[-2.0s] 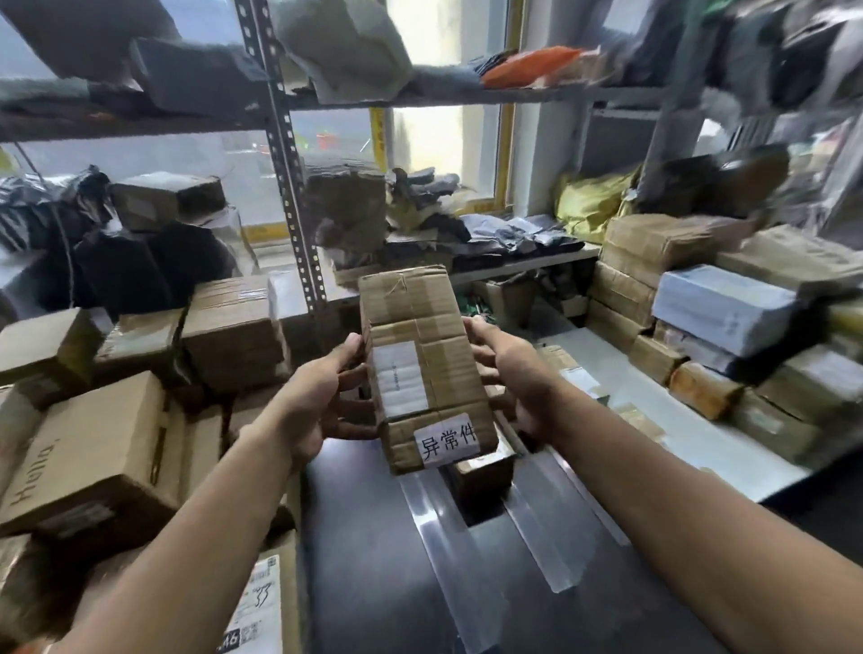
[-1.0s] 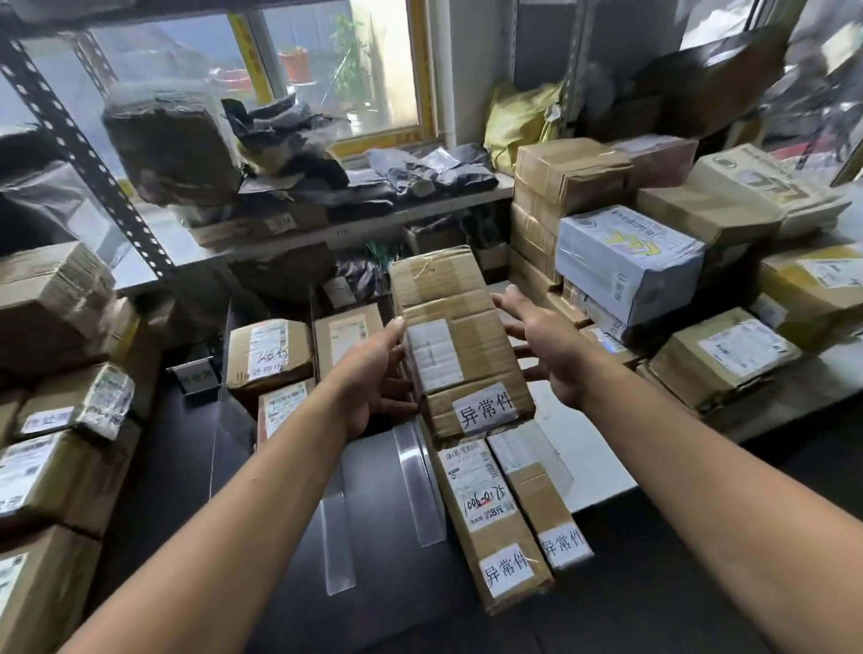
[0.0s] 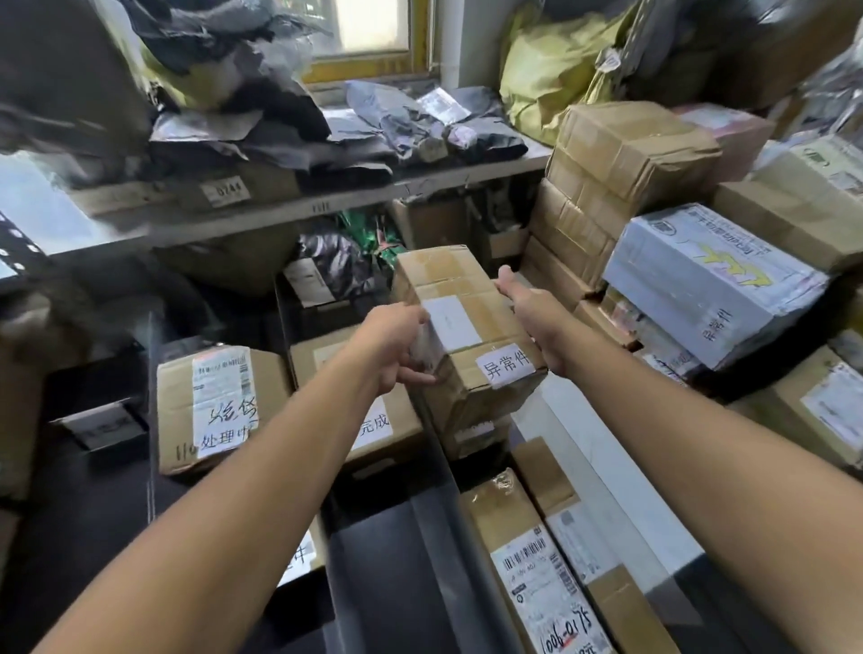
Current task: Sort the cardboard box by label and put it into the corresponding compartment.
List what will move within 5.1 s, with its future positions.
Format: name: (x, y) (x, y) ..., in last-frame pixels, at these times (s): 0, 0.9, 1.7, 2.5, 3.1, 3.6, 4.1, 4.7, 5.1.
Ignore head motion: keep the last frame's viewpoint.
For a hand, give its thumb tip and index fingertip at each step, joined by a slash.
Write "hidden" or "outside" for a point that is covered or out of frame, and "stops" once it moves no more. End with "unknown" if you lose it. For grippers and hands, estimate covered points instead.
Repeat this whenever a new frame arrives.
taped cardboard box with small white label, marked 异常件: (468, 333) (456, 351) (448, 335) stops
left hand: (424, 319)/(427, 316) (430, 333)/(424, 331) (307, 379)/(303, 373) outside unknown
right hand: (500, 268)/(475, 300) (483, 284)/(468, 305) (467, 323)/(458, 299) outside unknown

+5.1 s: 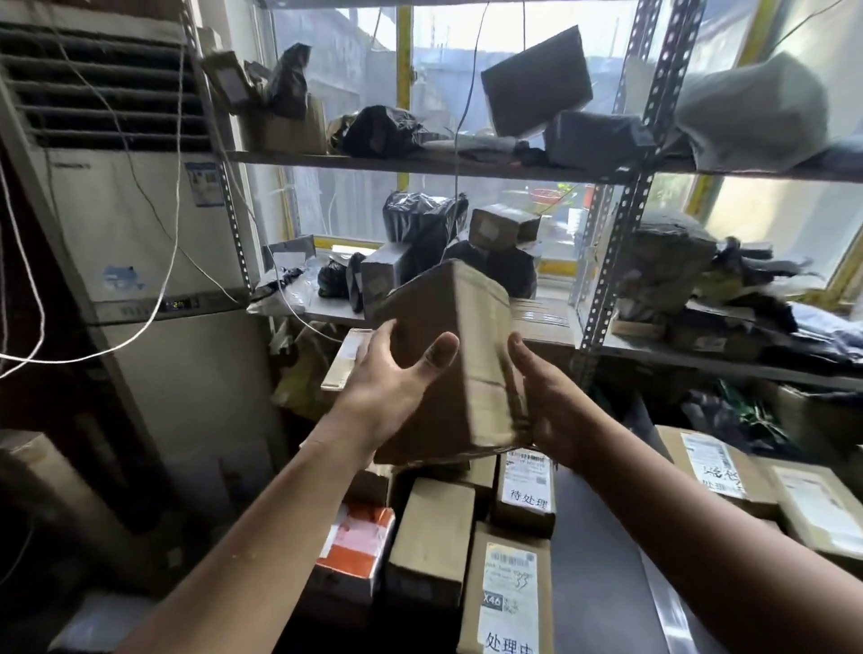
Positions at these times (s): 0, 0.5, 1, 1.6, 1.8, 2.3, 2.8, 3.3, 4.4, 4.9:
wide creased cardboard box marked 异常件: (448, 364) (478, 363) (507, 372) (670, 406) (777, 434) outside outside outside outside outside
left hand: (464, 338)/(417, 318) (438, 343)/(419, 314) (431, 337)/(449, 340) (609, 343)/(617, 370) (712, 363)/(742, 405) outside outside outside outside (856, 534)/(822, 524)
right hand: (510, 330)/(475, 349) (533, 336)/(508, 354) (577, 336)/(543, 360) (752, 382)/(716, 367) outside/(844, 403) outside outside outside outside outside

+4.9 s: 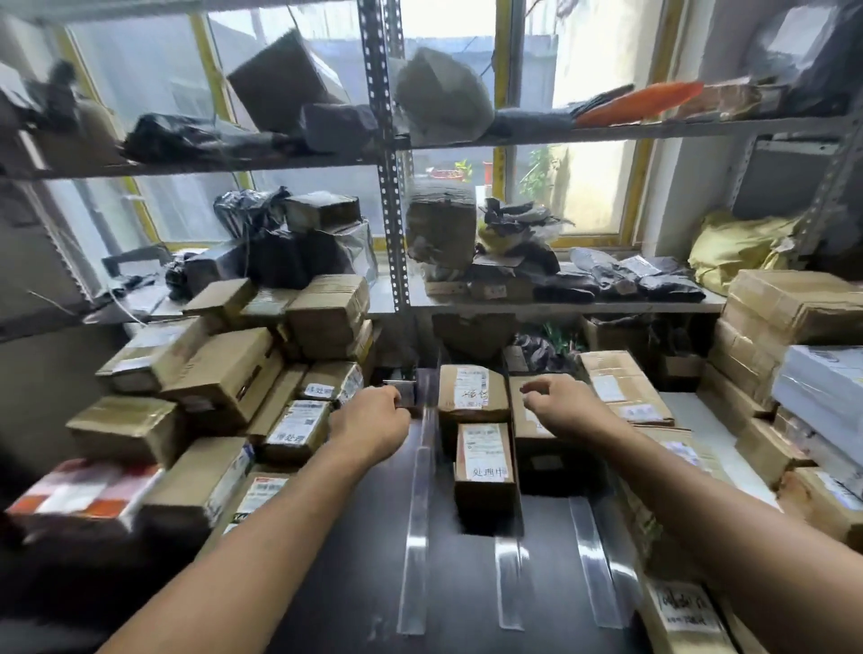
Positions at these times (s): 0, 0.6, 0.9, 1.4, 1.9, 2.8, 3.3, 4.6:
small cardboard box with long label, marked 已完成: (128, 430) (128, 430) (128, 430) (128, 430) (112, 429) (80, 381) (84, 350) (197, 375)
left hand: (401, 404)/(400, 404) (92, 477)/(109, 473) (86, 436)/(98, 434) (70, 391)/(83, 389) (77, 405)/(90, 410) (23, 358)/(49, 364) (9, 331)/(42, 328) (134, 343)/(160, 329)
right hand: (526, 391)/(517, 386) (247, 437)/(246, 432) (245, 403)/(243, 401) (205, 386)/(202, 389) (124, 417)/(125, 424) (88, 359)/(107, 385) (103, 327)/(99, 335) (196, 384)/(202, 353)

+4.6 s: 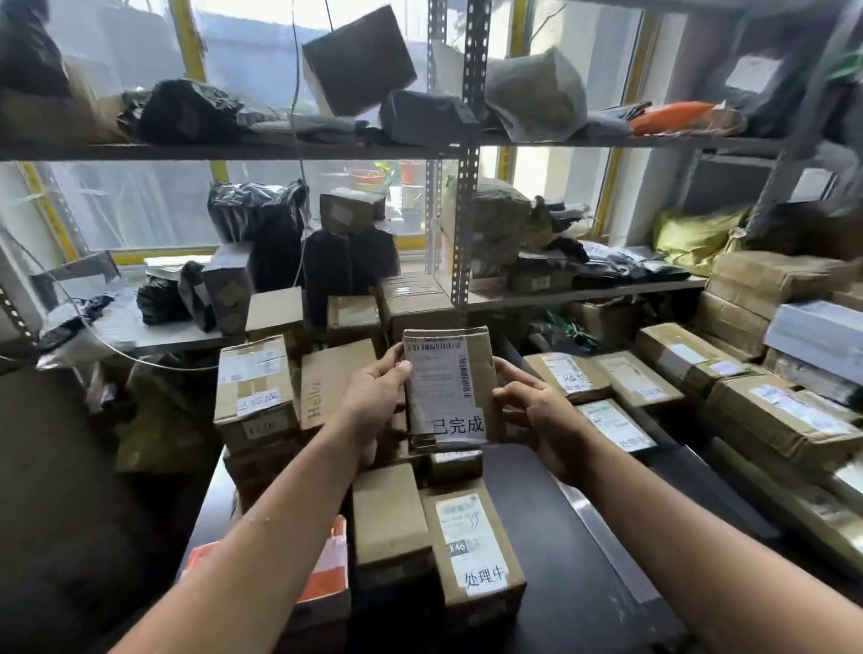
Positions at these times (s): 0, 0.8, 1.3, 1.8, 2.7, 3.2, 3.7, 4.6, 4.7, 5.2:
small cardboard box with long label, marked 已完成: (450, 388) (704, 397) (704, 411) (677, 441) (694, 448) stops
left hand: (402, 358)/(411, 340) (703, 369)/(711, 354) (702, 384)/(708, 368) (701, 406)/(695, 410) (703, 383)/(703, 388) (657, 357)/(638, 357) (606, 394)/(584, 394) (292, 412)/(281, 410) (275, 410)/(264, 404) (227, 391)/(220, 391)
right hand: (493, 394)/(476, 360) (777, 389)/(753, 367) (761, 398)/(742, 376) (723, 405)/(710, 404) (714, 376)/(705, 381) (703, 351)/(681, 346) (657, 364)/(636, 360) (438, 407)/(422, 397) (425, 394)/(412, 387) (372, 364)/(361, 362)

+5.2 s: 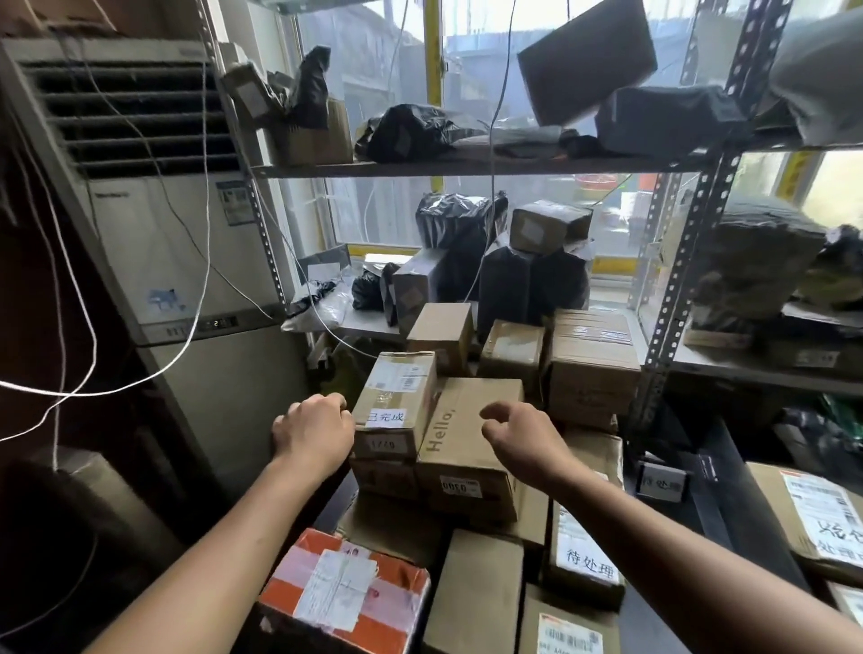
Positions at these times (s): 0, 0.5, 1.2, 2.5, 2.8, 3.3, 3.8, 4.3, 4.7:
oblong taped cardboard box marked 已完成: (395, 402) (395, 402) (391, 364) (856, 530) outside outside outside outside outside
left hand: (344, 404)/(344, 400) (366, 374)/(362, 365) (346, 328)/(369, 337) (814, 468)/outside outside outside outside outside outside
right hand: (485, 421)/(479, 412) (422, 370)/(409, 377) (419, 323)/(397, 339) outside outside outside outside outside outside

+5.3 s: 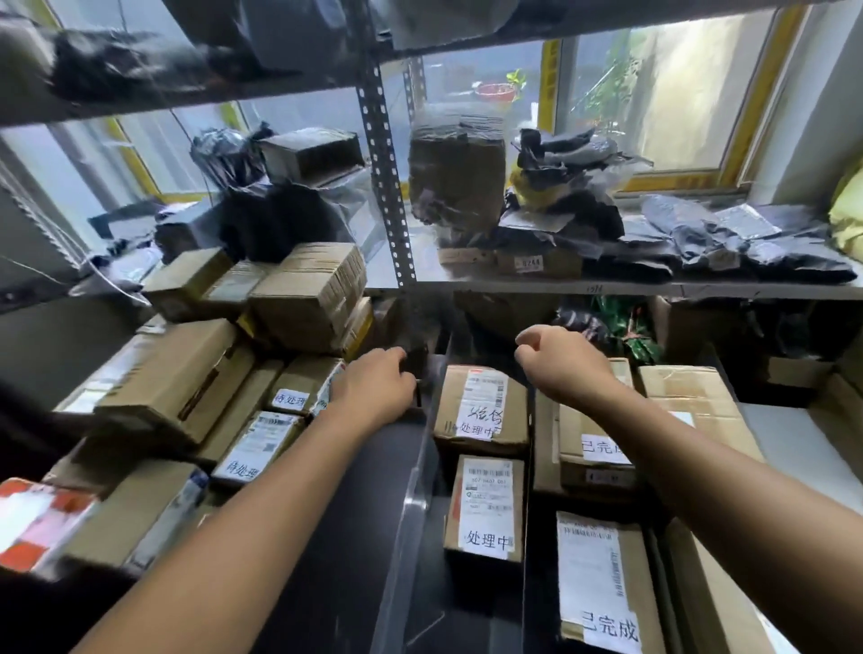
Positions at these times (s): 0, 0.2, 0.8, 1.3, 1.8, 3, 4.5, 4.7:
large ribbed cardboard box marked 异常件: (307, 294) (307, 294) (307, 294) (320, 297) (321, 314) (300, 264) (358, 292) (413, 292)
left hand: (408, 371)/(405, 354) (357, 385)/(360, 371) (224, 305)/(235, 297) (248, 276)/(254, 270) (236, 278)/(243, 285) (136, 225)/(225, 250) (171, 205)/(255, 247) (228, 212)/(319, 246)
right hand: (522, 346)/(511, 343) (473, 354)/(464, 350) (319, 313)/(318, 315) (290, 295)/(304, 290) (331, 292)/(320, 310) (270, 237)/(269, 264) (396, 227)/(337, 256) (523, 236)/(429, 267)

